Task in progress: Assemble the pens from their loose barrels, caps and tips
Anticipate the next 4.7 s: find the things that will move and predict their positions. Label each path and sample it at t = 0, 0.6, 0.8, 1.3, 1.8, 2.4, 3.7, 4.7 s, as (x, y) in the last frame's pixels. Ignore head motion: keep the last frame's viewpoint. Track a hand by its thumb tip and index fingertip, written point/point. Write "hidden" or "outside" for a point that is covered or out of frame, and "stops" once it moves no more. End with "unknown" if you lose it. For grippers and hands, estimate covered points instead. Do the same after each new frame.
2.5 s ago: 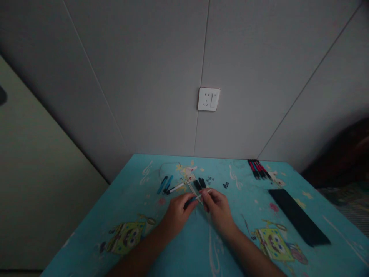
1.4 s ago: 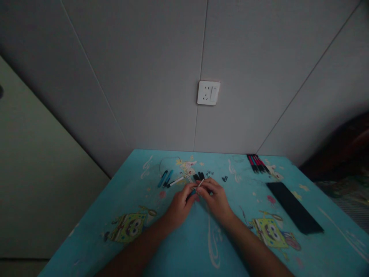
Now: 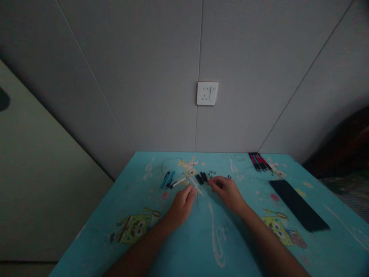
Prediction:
left hand: (195, 190)/(194, 199) (198, 192)/(200, 198) (198, 193)/(199, 200) (196, 194)/(194, 204) (198, 195)/(203, 195) (200, 195)/(203, 197) (188, 182)/(191, 185) (195, 189)/(196, 195)
right hand: (211, 183)/(210, 184) (207, 187)/(203, 185) (208, 186)/(203, 184) (209, 185)/(203, 184) (209, 188)/(204, 186) (207, 190)/(203, 189) (201, 185)/(201, 181) (211, 180)/(210, 181)

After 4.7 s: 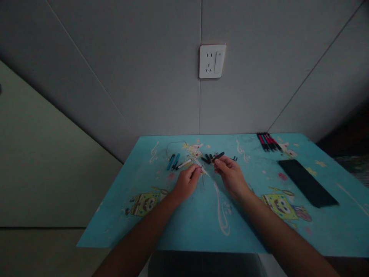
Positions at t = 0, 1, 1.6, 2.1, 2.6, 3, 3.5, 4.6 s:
blue pen barrel with black clicker: hidden (197, 176) hidden hidden (201, 172) (199, 165) (193, 163) (193, 165)
black pen grip section: (219, 156) (205, 169) (206, 172) (204, 175) (207, 169) (210, 166) (205, 169) (202, 171)
left hand: (200, 170)/(202, 175) (203, 176)/(204, 169) (205, 177)/(206, 172) (206, 180)/(205, 177) (202, 175)/(205, 168) (196, 165)/(195, 163) (189, 160)/(191, 159) (187, 160)/(189, 159)
right hand: (217, 161)/(215, 162) (206, 174)/(204, 176) (214, 169)/(211, 167) (208, 178)/(207, 175) (213, 169)/(211, 167) (215, 165)/(213, 167) (207, 172)/(205, 170) (204, 174)/(203, 173)

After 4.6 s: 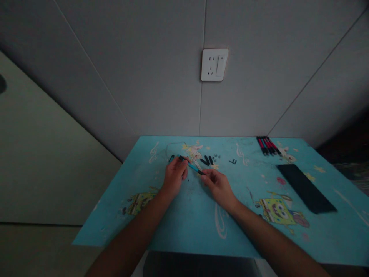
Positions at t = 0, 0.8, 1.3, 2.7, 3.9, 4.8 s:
blue pen barrel with black clicker: (192, 166) (191, 172) hidden (188, 167) (210, 171) (193, 164)
black pen grip section: (201, 172) hidden hidden (197, 173) (221, 161) (203, 161)
left hand: (187, 161)/(188, 161) (196, 174)/(197, 164) (202, 185)/(208, 177) (184, 162)/(181, 157) (206, 177)/(208, 175) (192, 165)/(193, 163)
right hand: (203, 176)/(201, 175) (200, 181)/(196, 184) (200, 182)/(195, 182) (203, 177)/(201, 179) (224, 163)/(223, 156) (218, 162)/(216, 158)

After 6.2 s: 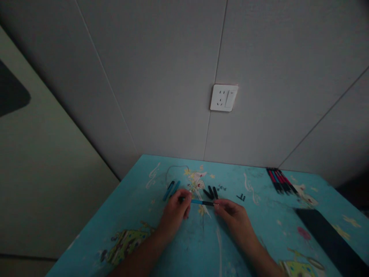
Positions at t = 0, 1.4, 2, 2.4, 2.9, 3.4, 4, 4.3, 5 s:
blue pen barrel with black clicker: (196, 202) (195, 203) (192, 202) (191, 201) (190, 199) (189, 203) (198, 204) (208, 187) (270, 181)
black pen grip section: (208, 203) (207, 211) (203, 215) (202, 211) (203, 210) (198, 217) (204, 219) (214, 203) (253, 192)
left hand: (190, 195)/(191, 197) (189, 195)/(188, 193) (187, 193)/(185, 186) (185, 192)/(183, 186) (184, 193)/(182, 185) (184, 194)/(179, 182) (194, 201)/(191, 184) (195, 205)/(197, 196) (200, 218)/(204, 218)
right hand: (216, 205)/(214, 203) (215, 208)/(217, 230) (210, 216)/(210, 240) (207, 217)/(206, 223) (209, 213)/(206, 226) (200, 222)/(199, 236) (203, 221)/(200, 223) (215, 207)/(211, 204) (270, 190)/(274, 190)

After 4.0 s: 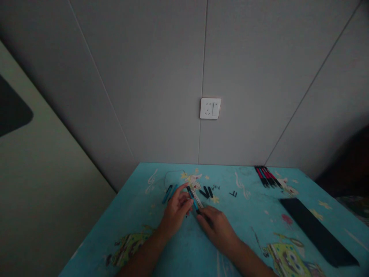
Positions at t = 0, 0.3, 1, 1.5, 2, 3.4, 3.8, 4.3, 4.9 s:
blue pen barrel with black clicker: (194, 201) (202, 185) (256, 176) stops
black pen grip section: (199, 212) (208, 199) (242, 188) (259, 182) stops
white pen barrel with black clicker: hidden hidden (181, 197) (181, 197) (183, 197) (201, 223) (203, 223) (201, 207) (200, 209)
left hand: (191, 199)/(188, 185) (191, 203)/(194, 195) (197, 215)/(201, 215) (192, 209)/(195, 210) (180, 200)/(181, 198) (201, 230)/(202, 223) (203, 229)/(205, 223) (185, 200)/(184, 193) (179, 194)/(180, 191)
right hand: (199, 216)/(197, 219) (210, 203)/(206, 202) (257, 185)/(261, 185) (262, 187)/(264, 186) (240, 187)/(239, 183) (205, 214)/(202, 210) (205, 215)/(200, 211) (204, 211)/(202, 209) (203, 213)/(200, 211)

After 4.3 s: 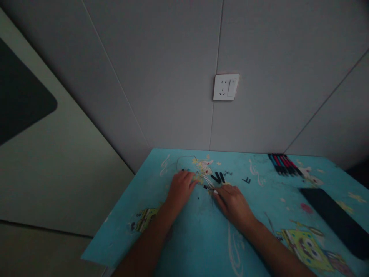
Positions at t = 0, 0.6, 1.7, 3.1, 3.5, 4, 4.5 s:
white pen barrel with black clicker: (213, 191) (212, 193) (212, 190) (225, 180) (230, 178) (226, 180) (215, 195)
blue pen barrel with black clicker: (188, 175) (194, 174) (200, 187) stops
left hand: (197, 183)/(196, 178) (191, 177)/(192, 175) (188, 179)/(187, 172) (198, 181)/(194, 167) (196, 176)/(190, 165) (193, 176)/(195, 171) (195, 175)/(197, 174)
right hand: (216, 194)/(214, 193) (215, 196)/(212, 194) (215, 194)/(213, 194) (225, 187)/(218, 186) (231, 179)/(225, 178) (227, 183)/(223, 179) (215, 198)/(213, 198)

